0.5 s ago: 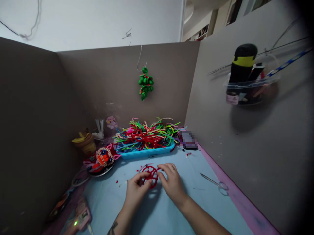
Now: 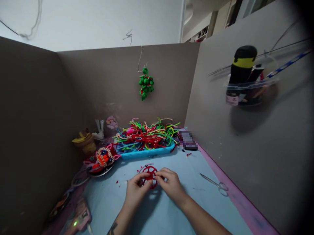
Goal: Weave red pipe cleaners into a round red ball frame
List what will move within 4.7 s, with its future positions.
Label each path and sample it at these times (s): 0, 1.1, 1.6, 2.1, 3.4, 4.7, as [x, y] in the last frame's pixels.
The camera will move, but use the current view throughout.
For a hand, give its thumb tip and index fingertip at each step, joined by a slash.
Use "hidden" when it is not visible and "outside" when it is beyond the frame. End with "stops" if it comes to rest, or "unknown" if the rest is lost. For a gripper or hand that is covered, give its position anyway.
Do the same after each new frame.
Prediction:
round red pipe cleaner frame: [149, 177] [147, 174] [144, 173] [146, 173] [145, 172] [151, 178]
left hand: [151, 181]/[150, 177] [148, 177]/[146, 173] [150, 180]/[148, 176] [151, 178]/[149, 175] [147, 176]/[145, 173] [153, 181]/[153, 178]

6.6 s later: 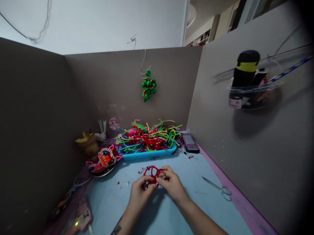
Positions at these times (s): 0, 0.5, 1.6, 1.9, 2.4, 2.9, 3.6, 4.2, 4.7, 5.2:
left hand: [155, 184]/[154, 182] [158, 187]/[155, 183] [154, 181]/[149, 172] [153, 183]/[150, 173] [153, 181]/[151, 176] [152, 181]/[151, 174] [152, 180]/[149, 174] [150, 178]/[147, 171] [147, 176]/[144, 170] [150, 178]/[146, 171]
right hand: [157, 178]/[159, 181] [157, 175]/[158, 176] [156, 175]/[154, 173] [155, 176]/[154, 172] [155, 176]/[154, 173] [158, 174]/[159, 171] [157, 179]/[153, 182] [157, 183]/[153, 178] [153, 185]/[146, 180] [160, 180]/[158, 179]

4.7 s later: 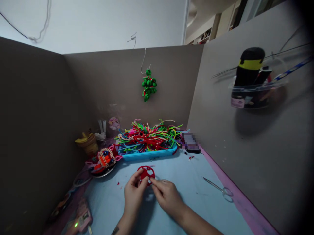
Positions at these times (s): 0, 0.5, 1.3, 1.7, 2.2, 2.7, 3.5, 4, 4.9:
round red pipe cleaner frame: [146, 176] [148, 177] [150, 180] [153, 181] [149, 175] [150, 175] [149, 174] [146, 173] [150, 175]
left hand: [147, 177]/[144, 171] [150, 179]/[147, 171] [150, 178]/[147, 171] [151, 179]/[148, 172] [150, 179]/[147, 172] [149, 176]/[147, 173] [151, 178]/[147, 176] [151, 178]/[147, 175] [153, 180]/[149, 176]
right hand: [153, 186]/[146, 181] [160, 181]/[158, 180] [158, 188]/[156, 184] [158, 181]/[155, 185] [155, 184]/[152, 188] [155, 183]/[151, 186] [157, 181]/[149, 179] [159, 181]/[152, 183] [159, 179]/[159, 176]

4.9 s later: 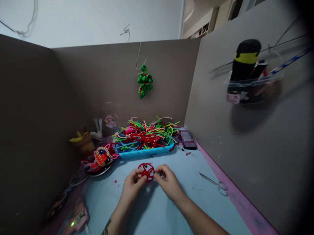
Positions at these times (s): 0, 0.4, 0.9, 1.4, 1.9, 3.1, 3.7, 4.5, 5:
round red pipe cleaner frame: [146, 172] [149, 178] [151, 183] [151, 170] [150, 172] [147, 172] [147, 174] [147, 171] [147, 171]
left hand: [149, 177]/[145, 174] [151, 180]/[148, 176] [151, 181]/[147, 175] [148, 176]/[143, 169] [152, 178]/[144, 167] [150, 177]/[142, 172] [151, 178]/[144, 170] [149, 178]/[146, 171] [148, 174]/[146, 172]
right hand: [155, 176]/[155, 173] [156, 176]/[155, 180] [152, 179]/[153, 181] [156, 168]/[155, 173] [155, 170]/[154, 174] [153, 176]/[148, 173] [153, 175]/[150, 178] stops

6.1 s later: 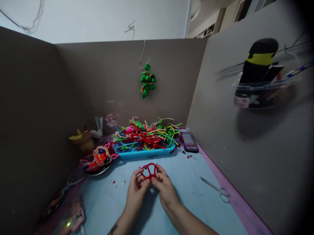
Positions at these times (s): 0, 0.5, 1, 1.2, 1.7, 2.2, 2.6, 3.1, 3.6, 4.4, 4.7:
left hand: [150, 179]/[144, 172] [142, 174]/[140, 170] [145, 176]/[142, 172] [144, 175]/[142, 174] [147, 177]/[143, 178] [148, 178]/[144, 179] [148, 178]/[144, 178] [149, 179]/[144, 179] [150, 180]/[145, 169] [148, 178]/[144, 172] [147, 176]/[144, 171]
right hand: [152, 176]/[150, 181] [152, 175]/[150, 176] [150, 179]/[151, 184] [149, 182]/[149, 185] [149, 184]/[148, 188] [148, 184]/[148, 189] [148, 183]/[148, 188] [149, 182]/[151, 188] [151, 178]/[153, 186] [146, 183]/[143, 183] [146, 186]/[142, 187]

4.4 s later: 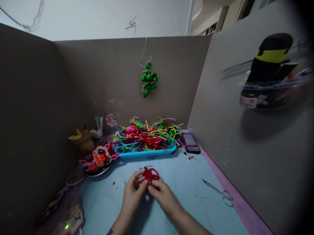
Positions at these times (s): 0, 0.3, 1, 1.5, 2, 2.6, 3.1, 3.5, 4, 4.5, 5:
round red pipe cleaner frame: [151, 178] [151, 178] [146, 177] [147, 183] [148, 183] [147, 182] [141, 171] [143, 173] [143, 173] [148, 180] [148, 184]
long red pipe cleaner: hidden hidden hidden hidden hidden [151, 123] [162, 173] [167, 178] [165, 178] [168, 180] [170, 179]
left hand: [149, 180]/[145, 173] [148, 178]/[144, 172] [143, 176]/[142, 171] [144, 176]/[144, 174] [143, 176]/[143, 174] [142, 176]/[142, 173] [139, 176]/[136, 168] [144, 178]/[139, 169] [144, 179]/[139, 170] [147, 180]/[144, 172] [146, 182]/[147, 175]
right hand: [147, 185]/[143, 185] [147, 188]/[142, 190] [157, 173]/[155, 174] [151, 137]/[150, 139] [139, 136]/[139, 136] [146, 121]/[144, 122] [159, 173]/[153, 175] [161, 180]/[157, 182] [158, 183]/[152, 179] [157, 181]/[152, 178] [158, 181]/[153, 182]

